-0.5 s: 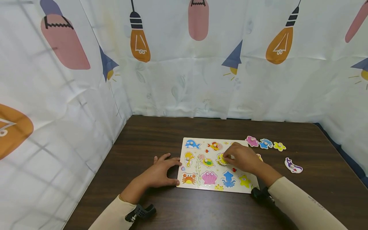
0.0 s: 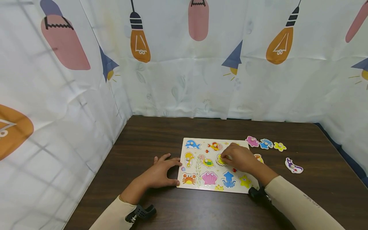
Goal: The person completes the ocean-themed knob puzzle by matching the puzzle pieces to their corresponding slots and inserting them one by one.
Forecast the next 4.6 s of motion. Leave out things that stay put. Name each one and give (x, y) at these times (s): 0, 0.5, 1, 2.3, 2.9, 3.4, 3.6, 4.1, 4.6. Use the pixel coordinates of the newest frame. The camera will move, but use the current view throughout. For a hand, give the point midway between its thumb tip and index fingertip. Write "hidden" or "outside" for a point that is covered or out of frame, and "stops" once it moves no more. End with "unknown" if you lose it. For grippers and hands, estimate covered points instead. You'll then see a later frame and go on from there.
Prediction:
right hand: (217, 162) (216, 162) (217, 163) (248, 163) (265, 165) (274, 166) (276, 166) (284, 166) (290, 168)

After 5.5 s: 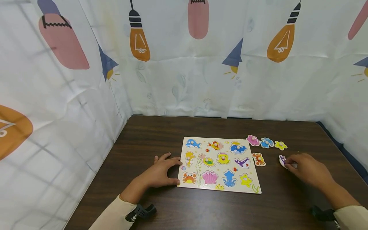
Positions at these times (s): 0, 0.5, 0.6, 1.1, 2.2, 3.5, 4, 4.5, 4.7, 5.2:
purple shark puzzle piece: (285, 163) (274, 161) (272, 161) (261, 161) (246, 163) (240, 163) stops
right hand: (283, 168) (273, 167) (271, 167) (260, 166) (245, 167) (239, 168) (239, 169) (251, 165) (254, 164) (255, 163)

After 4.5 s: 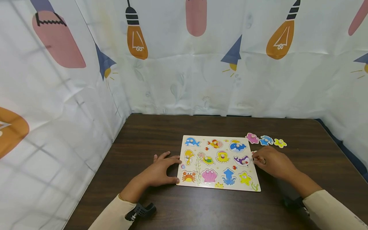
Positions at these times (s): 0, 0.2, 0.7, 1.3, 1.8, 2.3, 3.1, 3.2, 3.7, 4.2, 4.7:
orange crab puzzle piece: (255, 157) (255, 157) (257, 158) (259, 159) (259, 160) (254, 157) (238, 160) (236, 160) (228, 162) (219, 164) (211, 166)
right hand: (250, 163) (254, 162) (254, 161) (256, 162) (257, 163) (252, 162) (236, 166) (234, 166) (225, 168) (216, 170) (208, 172)

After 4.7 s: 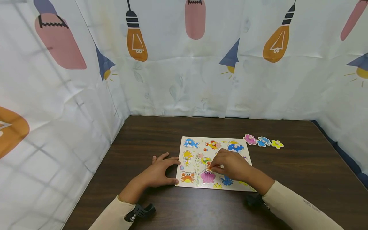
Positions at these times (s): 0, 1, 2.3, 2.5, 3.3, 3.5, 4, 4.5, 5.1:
orange crab puzzle piece: (210, 166) (196, 172) (184, 177) (184, 177) (187, 177) stops
right hand: (206, 173) (191, 177) (179, 181) (179, 181) (195, 170) (203, 165) (217, 157) (237, 146) (243, 139)

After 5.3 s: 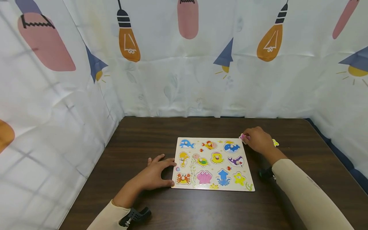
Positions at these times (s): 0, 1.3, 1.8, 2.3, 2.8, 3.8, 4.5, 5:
pink octopus puzzle piece: (245, 137) (244, 136) (240, 141) (237, 145) (233, 150) (224, 158) (218, 164) (213, 167)
right hand: (239, 138) (240, 136) (236, 142) (232, 148) (228, 153) (219, 162) (212, 167) (208, 171)

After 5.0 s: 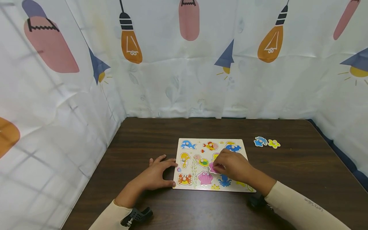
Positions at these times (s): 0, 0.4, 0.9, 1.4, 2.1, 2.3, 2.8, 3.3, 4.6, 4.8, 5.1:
pink octopus puzzle piece: (214, 168) (210, 171) (206, 175) stops
right hand: (209, 172) (205, 174) (201, 177) (198, 181) (197, 181) (197, 182) (198, 181) (207, 176) (237, 156) (241, 153) (245, 150)

